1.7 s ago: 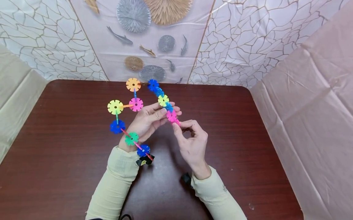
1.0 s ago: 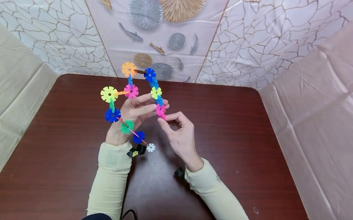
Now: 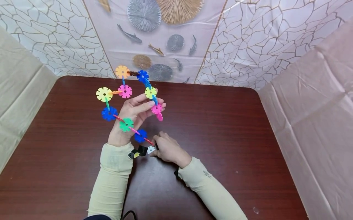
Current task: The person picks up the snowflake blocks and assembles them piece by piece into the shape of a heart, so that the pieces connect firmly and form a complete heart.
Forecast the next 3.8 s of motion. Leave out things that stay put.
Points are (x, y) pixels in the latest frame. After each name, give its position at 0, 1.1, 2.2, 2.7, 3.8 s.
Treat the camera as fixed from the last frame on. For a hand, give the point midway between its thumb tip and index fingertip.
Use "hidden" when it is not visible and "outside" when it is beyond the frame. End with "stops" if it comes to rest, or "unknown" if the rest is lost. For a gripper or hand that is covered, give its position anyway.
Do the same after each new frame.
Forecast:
multicolored snowflake block heart assembly: (125, 92) (129, 96) (132, 102) (136, 105) (159, 100)
white snowflake block: (151, 150) (171, 133) (179, 124) (181, 125) (175, 136)
left hand: (159, 96) (165, 96) (172, 100) (176, 102) (189, 112)
right hand: (156, 150) (165, 139) (182, 123) (183, 123) (179, 135)

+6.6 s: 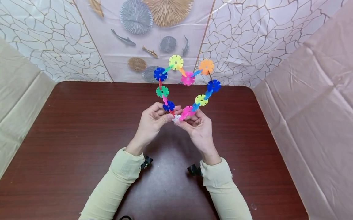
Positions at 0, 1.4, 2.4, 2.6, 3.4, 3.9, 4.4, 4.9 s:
multicolored snowflake block heart assembly: (188, 78) (201, 80) (195, 81) (193, 80) (196, 122) (196, 130) (193, 135) (191, 137)
white snowflake block: (177, 119) (181, 117) (171, 117) (166, 115) (169, 126) (157, 113) stops
left hand: (177, 112) (181, 114) (171, 107) (167, 105) (176, 117) (171, 106) stops
right hand: (183, 117) (186, 116) (207, 114) (236, 95) (177, 115) (175, 109) (174, 109) (174, 113)

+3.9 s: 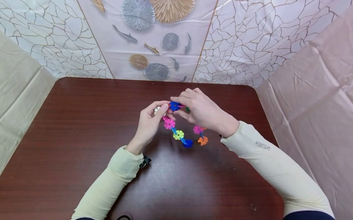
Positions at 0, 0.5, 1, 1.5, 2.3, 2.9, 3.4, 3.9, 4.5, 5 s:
multicolored snowflake block heart assembly: (197, 129) (195, 134) (193, 137) (193, 137) (184, 119) (189, 109) (198, 107) (190, 106) (182, 102) (180, 101)
white snowflake block: (158, 112) (157, 110) (156, 111) (158, 113) (146, 108) (148, 110) (169, 137) (172, 142) (168, 138) (168, 138)
left hand: (173, 105) (173, 104) (172, 106) (174, 107) (153, 96) (156, 97) (174, 112) (173, 110) (166, 106) (165, 105)
right hand: (177, 107) (176, 108) (176, 112) (176, 114) (197, 93) (196, 102) (200, 100) (194, 91) stops

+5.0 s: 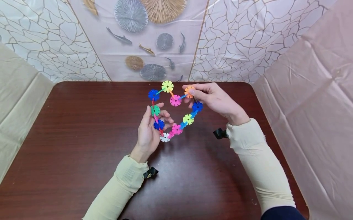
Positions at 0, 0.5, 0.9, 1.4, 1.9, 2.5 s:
multicolored snowflake block heart assembly: (175, 100) (175, 101) (167, 92) (170, 95) (168, 107) (167, 115)
white snowflake block: (165, 137) (165, 137) (163, 131) (171, 132) (169, 141) (169, 144)
left hand: (161, 105) (161, 104) (154, 100) (158, 108) (158, 117) (159, 122)
right hand: (188, 91) (188, 89) (190, 92) (192, 94) (187, 107) (186, 115)

